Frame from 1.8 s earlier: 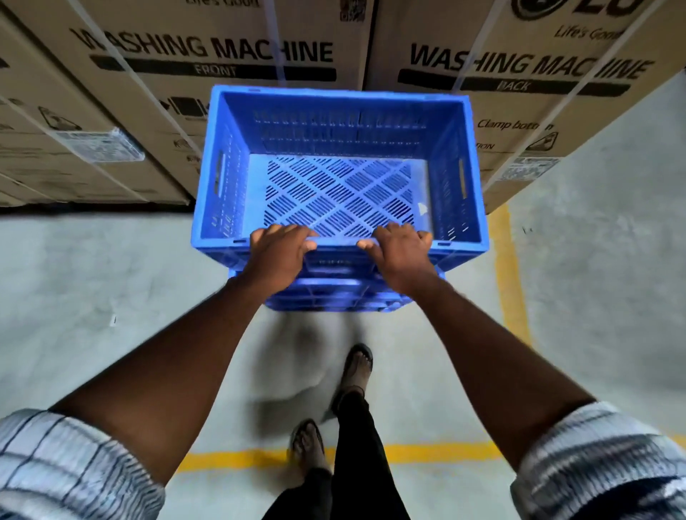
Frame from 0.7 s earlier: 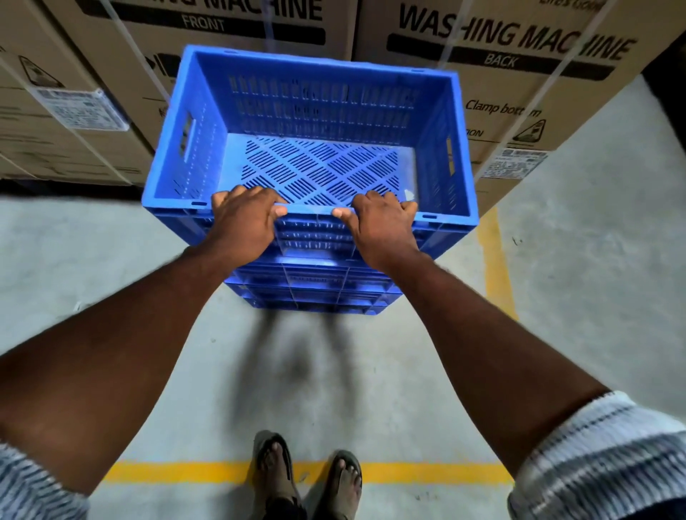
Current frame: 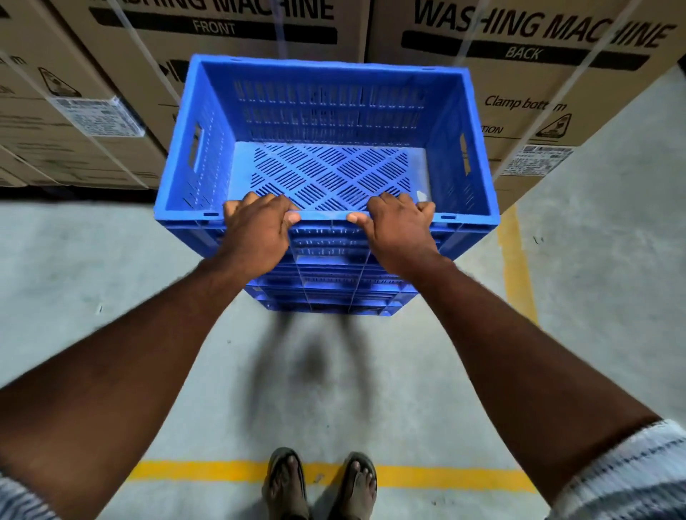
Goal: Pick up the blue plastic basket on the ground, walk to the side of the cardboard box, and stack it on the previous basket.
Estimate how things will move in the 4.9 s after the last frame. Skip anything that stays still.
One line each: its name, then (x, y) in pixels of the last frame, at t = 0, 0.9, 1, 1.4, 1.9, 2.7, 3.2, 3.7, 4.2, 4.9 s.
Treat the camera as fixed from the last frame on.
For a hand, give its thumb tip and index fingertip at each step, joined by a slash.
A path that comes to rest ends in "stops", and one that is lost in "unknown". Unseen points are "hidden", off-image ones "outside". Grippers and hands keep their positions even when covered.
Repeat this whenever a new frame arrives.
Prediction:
blue plastic basket with lattice bottom: (329, 155) (325, 162) (327, 164) (337, 168) (337, 168) (337, 168) (337, 168) hidden hidden hidden
left hand: (290, 208)/(290, 214) (303, 224)/(296, 210) (297, 222)/(295, 210) (289, 227)/(293, 205) (322, 305)/(300, 241) outside unknown
right hand: (355, 209)/(374, 219) (348, 231)/(371, 218) (348, 234)/(371, 216) (360, 260)/(379, 202) (367, 312)/(383, 262) outside outside unknown

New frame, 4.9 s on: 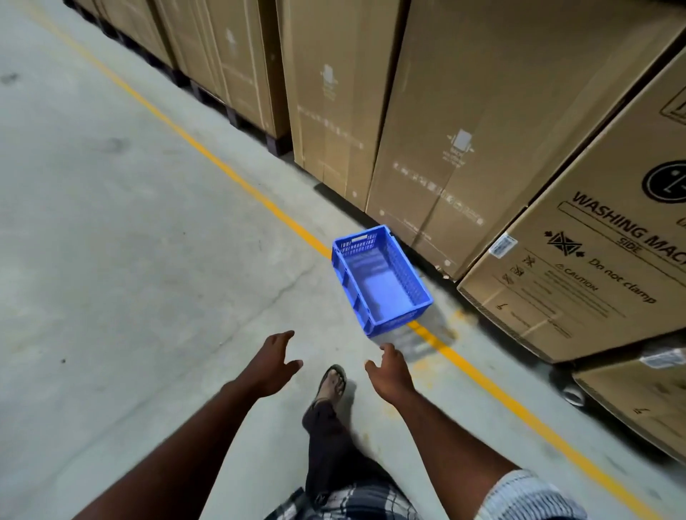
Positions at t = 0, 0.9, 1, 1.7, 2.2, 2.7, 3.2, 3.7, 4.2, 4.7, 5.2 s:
blue plastic basket with solid bottom: (379, 280) (379, 280) (379, 280) (379, 280) (379, 280) (376, 283) (375, 283) (375, 278) (373, 273) (377, 266) (397, 285)
left hand: (299, 360)/(289, 330) (343, 210)/(346, 203) (343, 204)/(346, 200) (357, 216)/(362, 214) (358, 236)/(363, 231) (362, 238)/(362, 233) (365, 238)/(362, 233) (374, 220)/(369, 225) (380, 207)/(374, 214) (397, 191)/(391, 200) (433, 193)/(439, 199)
right hand: (366, 363)/(380, 349) (382, 244)/(393, 252) (383, 240)/(390, 249) (384, 252)/(387, 257) (389, 291)/(394, 297) (401, 301)/(407, 306) (405, 302)/(409, 301) (410, 306)/(418, 308) (413, 305)/(423, 306) (418, 305)/(433, 301) (413, 347)/(438, 363)

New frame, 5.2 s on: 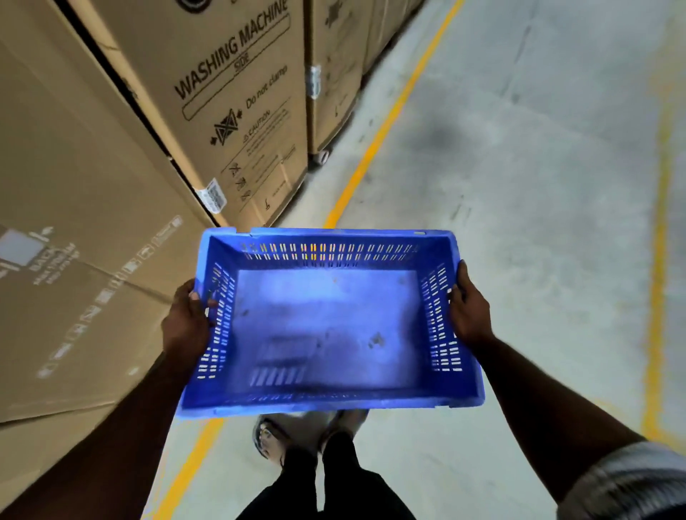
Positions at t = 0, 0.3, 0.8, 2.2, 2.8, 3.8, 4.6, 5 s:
blue plastic basket with solid bottom: (329, 322) (388, 302) (446, 261) (685, 115) outside outside outside outside
left hand: (194, 292)/(198, 281) (265, 247)/(268, 223) (347, 181)/(351, 163) (647, 32)/(651, 30) outside outside outside outside
right hand: (457, 290)/(463, 262) (527, 299)/(534, 269) (593, 290)/(604, 268) outside outside outside outside outside

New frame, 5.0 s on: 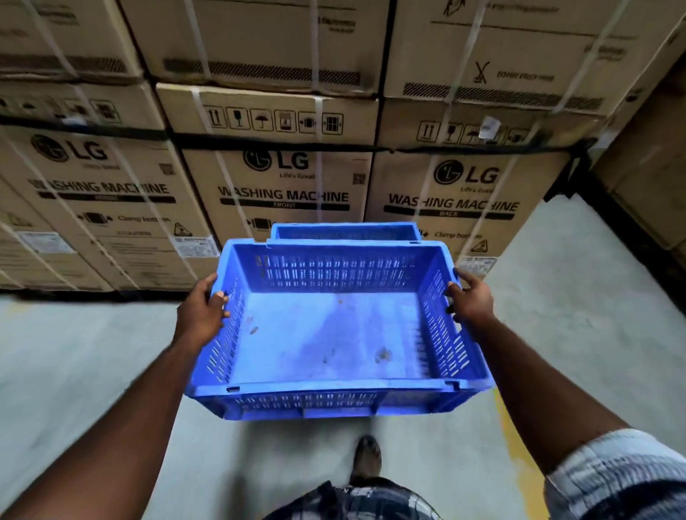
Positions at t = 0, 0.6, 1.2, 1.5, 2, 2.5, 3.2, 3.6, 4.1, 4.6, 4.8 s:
blue plastic basket with solid bottom: (338, 327) (353, 253) (348, 224) (348, 222) (348, 218) (351, 214) (357, 204) (357, 210) (355, 218) stops
left hand: (218, 293)/(215, 275) (256, 227)/(252, 217) (264, 203)/(259, 194) (262, 200)/(258, 191) (262, 197)/(257, 188) (277, 217)/(263, 202) (353, 244)/(349, 244) (345, 250)/(342, 248) (352, 251)/(347, 247) (342, 244)/(343, 242) (338, 248)/(342, 245)
right hand: (453, 286)/(454, 273) (445, 216)/(446, 208) (435, 193)/(436, 188) (434, 193)/(435, 188) (430, 189)/(432, 184) (427, 193)/(435, 185) (372, 246)/(375, 247) (386, 252)/(388, 250) (390, 251)/(392, 251) (384, 246)/(386, 245) (382, 248)/(385, 245)

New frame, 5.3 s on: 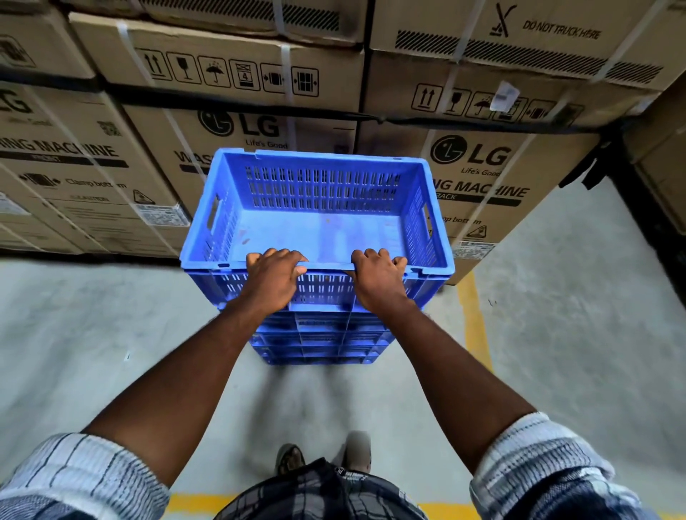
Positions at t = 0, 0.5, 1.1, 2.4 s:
left hand: (299, 263)/(303, 260) (306, 273)/(307, 262) (296, 269)/(306, 257) (308, 289)/(301, 249)
right hand: (357, 269)/(358, 264) (359, 286)/(360, 271) (369, 279)/(363, 263) (353, 288)/(368, 258)

